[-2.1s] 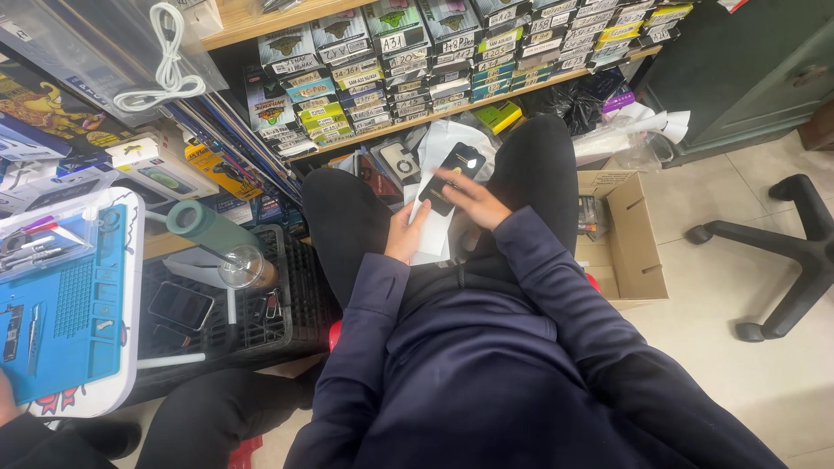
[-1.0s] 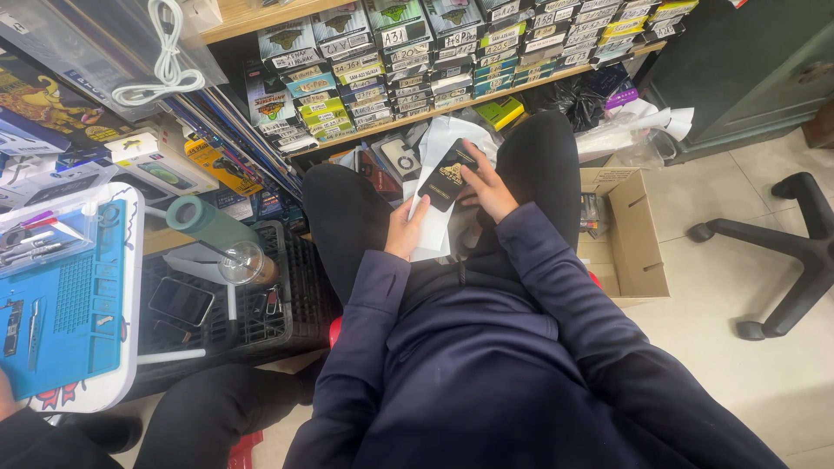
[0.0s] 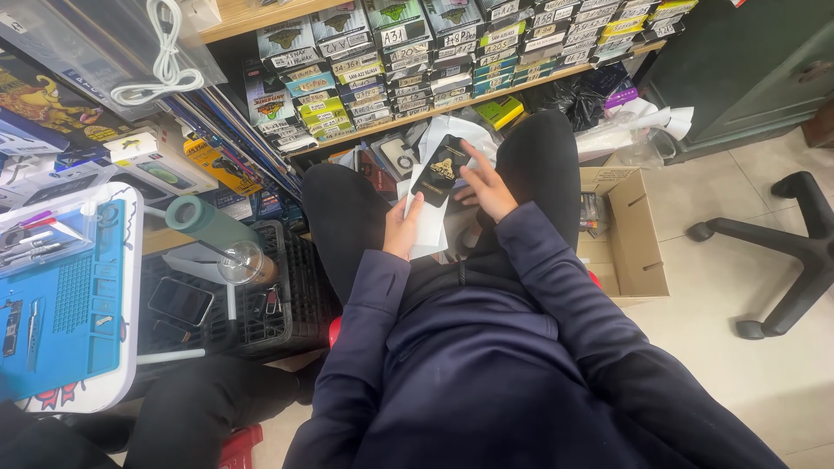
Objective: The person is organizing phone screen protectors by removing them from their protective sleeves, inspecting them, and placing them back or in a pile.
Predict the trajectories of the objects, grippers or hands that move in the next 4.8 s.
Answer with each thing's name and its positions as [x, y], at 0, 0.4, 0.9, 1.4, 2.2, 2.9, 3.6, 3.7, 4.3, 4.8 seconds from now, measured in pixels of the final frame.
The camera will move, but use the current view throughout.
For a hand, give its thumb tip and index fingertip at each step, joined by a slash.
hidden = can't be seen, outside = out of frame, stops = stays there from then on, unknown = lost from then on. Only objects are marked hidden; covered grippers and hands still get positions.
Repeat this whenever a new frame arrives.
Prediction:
right hand: [461, 167]/[461, 142] [434, 203]/[419, 199] [443, 185]/[432, 171] [462, 164]/[466, 139] [438, 197]/[427, 183] [434, 197]/[420, 191] [453, 172]/[451, 148] [462, 167]/[469, 140] [453, 174]/[452, 147] [446, 181]/[437, 171]

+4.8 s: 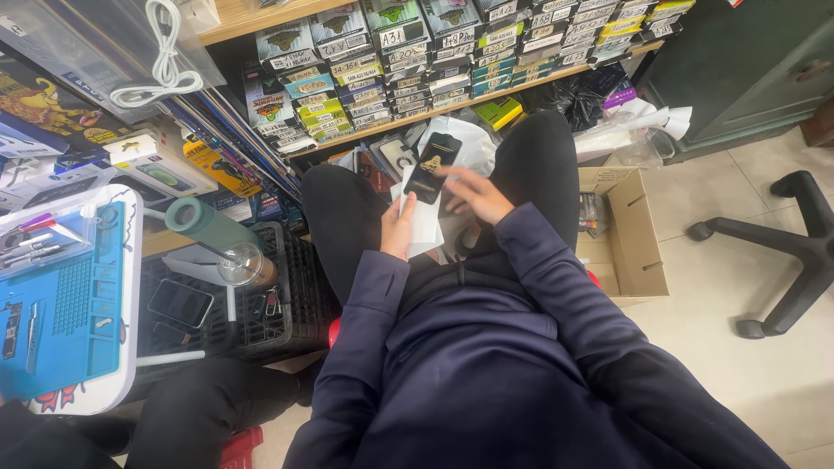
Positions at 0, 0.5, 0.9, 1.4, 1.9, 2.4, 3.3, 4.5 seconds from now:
black screen protector with gold logo: [433, 167] [448, 172] [451, 173] [452, 175] [447, 173] [445, 171] [446, 172] [450, 176]
left hand: [417, 191]/[420, 192] [426, 194]/[431, 200] [427, 196]/[433, 203] [428, 196]/[433, 204] [426, 197]/[431, 207] [424, 194]/[429, 198] [426, 195]/[430, 197] [432, 197]/[437, 208]
right hand: [445, 180]/[436, 171] [435, 193]/[421, 186] [437, 191]/[428, 176] [441, 188]/[436, 170] [445, 180]/[441, 156] [448, 177]/[445, 153] [461, 165]/[464, 141] [459, 169]/[464, 142]

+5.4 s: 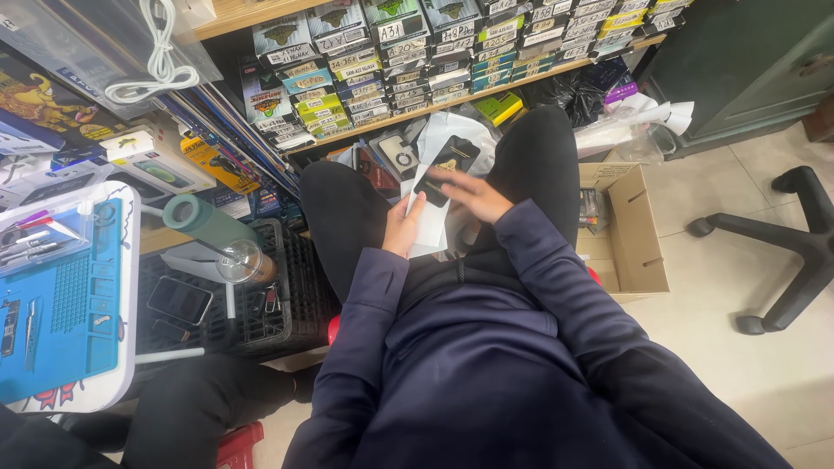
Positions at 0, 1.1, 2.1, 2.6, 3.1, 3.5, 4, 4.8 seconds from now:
white protective sleeve: [416, 205] [434, 232] [438, 223] [441, 227] [436, 225] [540, 129] [625, 233] [596, 275]
stack of white sleeves: [430, 232] [420, 224] [416, 205] [419, 202] [414, 198] [430, 221] stops
left hand: [426, 193]/[430, 198] [425, 189]/[433, 192] [434, 194]/[436, 196] [441, 197]/[443, 197] [431, 195]/[433, 195] [424, 194]/[444, 200] [441, 198]/[459, 201] [439, 213]/[456, 200]
right hand: [440, 184]/[428, 171] [457, 174]/[456, 175] [464, 161]/[465, 164] [458, 170]/[458, 148] [440, 198]/[438, 188] [568, 119]/[577, 114] [643, 236]/[651, 236] [596, 220]/[597, 219]

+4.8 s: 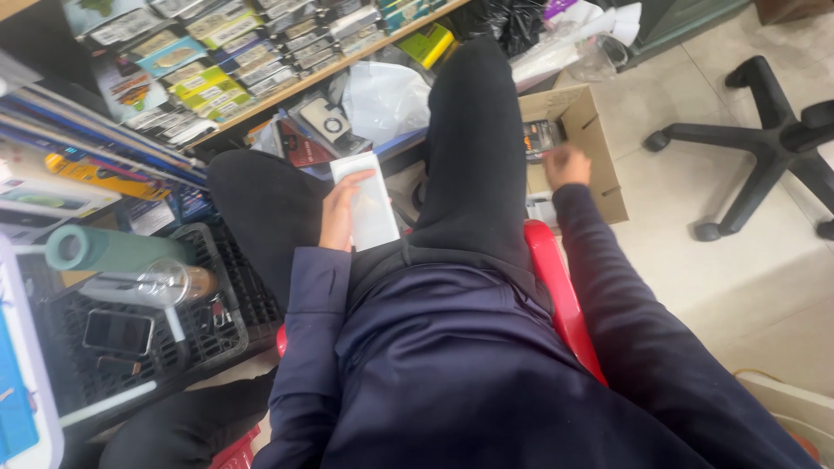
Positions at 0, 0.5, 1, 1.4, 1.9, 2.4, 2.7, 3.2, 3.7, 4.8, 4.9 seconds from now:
black screen protector with gold logo: hidden hidden hidden hidden hidden hidden [389, 130] [392, 116] [379, 130] [368, 134] [371, 138]
left hand: [367, 191]/[384, 172] [365, 179]/[360, 158] [367, 171]/[359, 164] [367, 178]/[367, 172] [378, 181]/[376, 178] [375, 179]/[373, 175] [371, 180]/[374, 176] [366, 177]/[370, 175] [358, 173]/[368, 171] [351, 170]/[355, 166] [354, 169]/[357, 167]
right hand: [551, 155]/[552, 153] [384, 121]/[387, 115] [391, 133]/[385, 126] [389, 125]/[379, 121] [389, 128]/[381, 147] [373, 148]/[373, 149] [394, 112]/[390, 125] [395, 111]/[385, 115] [381, 127]/[379, 118] [346, 177]/[335, 164] [358, 156]/[345, 141]

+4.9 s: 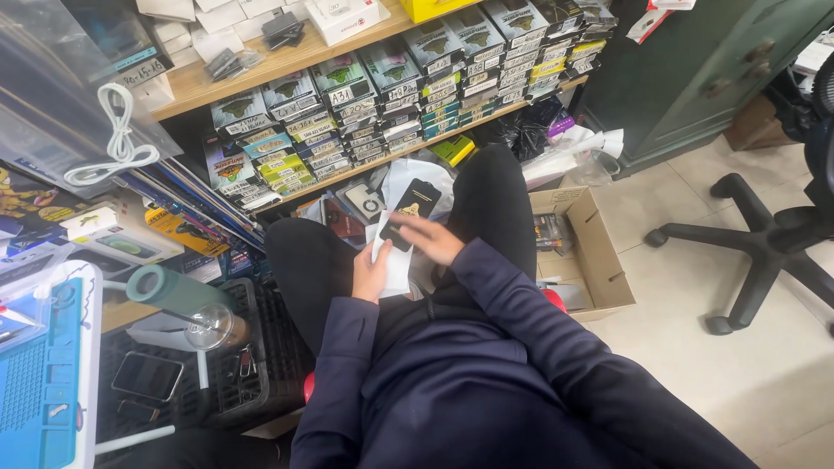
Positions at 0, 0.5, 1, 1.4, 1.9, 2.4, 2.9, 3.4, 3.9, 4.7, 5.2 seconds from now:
black screen protector with gold logo: [410, 214] [410, 214] [405, 214] [407, 218] [405, 218] [401, 214] [397, 212] [392, 210] [407, 216] stops
right hand: [399, 226]/[388, 215] [391, 235]/[380, 227] [389, 248]/[379, 239] [420, 209]/[424, 183] [412, 215]/[407, 192] [403, 222]/[393, 210] [394, 241]/[380, 240] [391, 250]/[379, 245] [422, 206]/[427, 182] [408, 218]/[406, 198] [422, 210]/[426, 186]

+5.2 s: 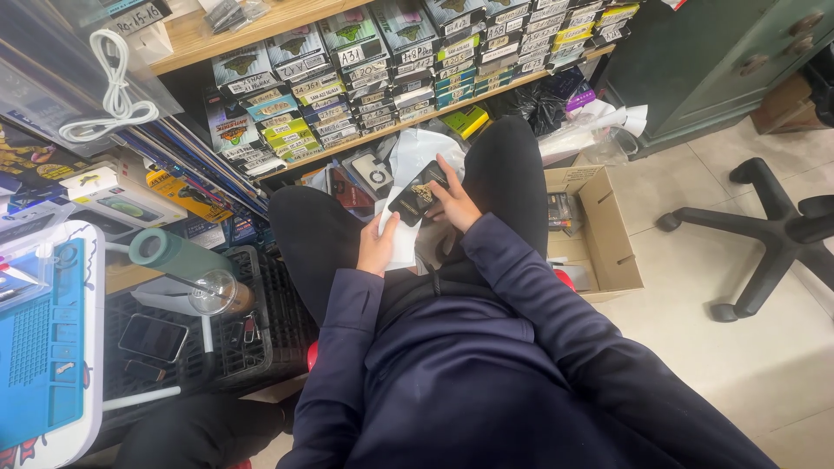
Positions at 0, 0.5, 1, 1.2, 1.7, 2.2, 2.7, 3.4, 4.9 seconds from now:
left hand: [401, 212]/[405, 217] [403, 210]/[406, 213] [401, 209]/[402, 208] [400, 207]/[400, 208] [403, 209]/[400, 207] [399, 209]/[393, 207] [403, 206]/[397, 204] [398, 203]/[398, 202] [406, 209]/[411, 215]
right hand: [432, 182]/[438, 156] [426, 185]/[426, 160] [417, 188]/[411, 167] [423, 184]/[426, 160] [430, 181]/[434, 156] [427, 182]/[430, 157] [423, 182]/[422, 158] [428, 180]/[430, 156] [417, 196]/[413, 179]

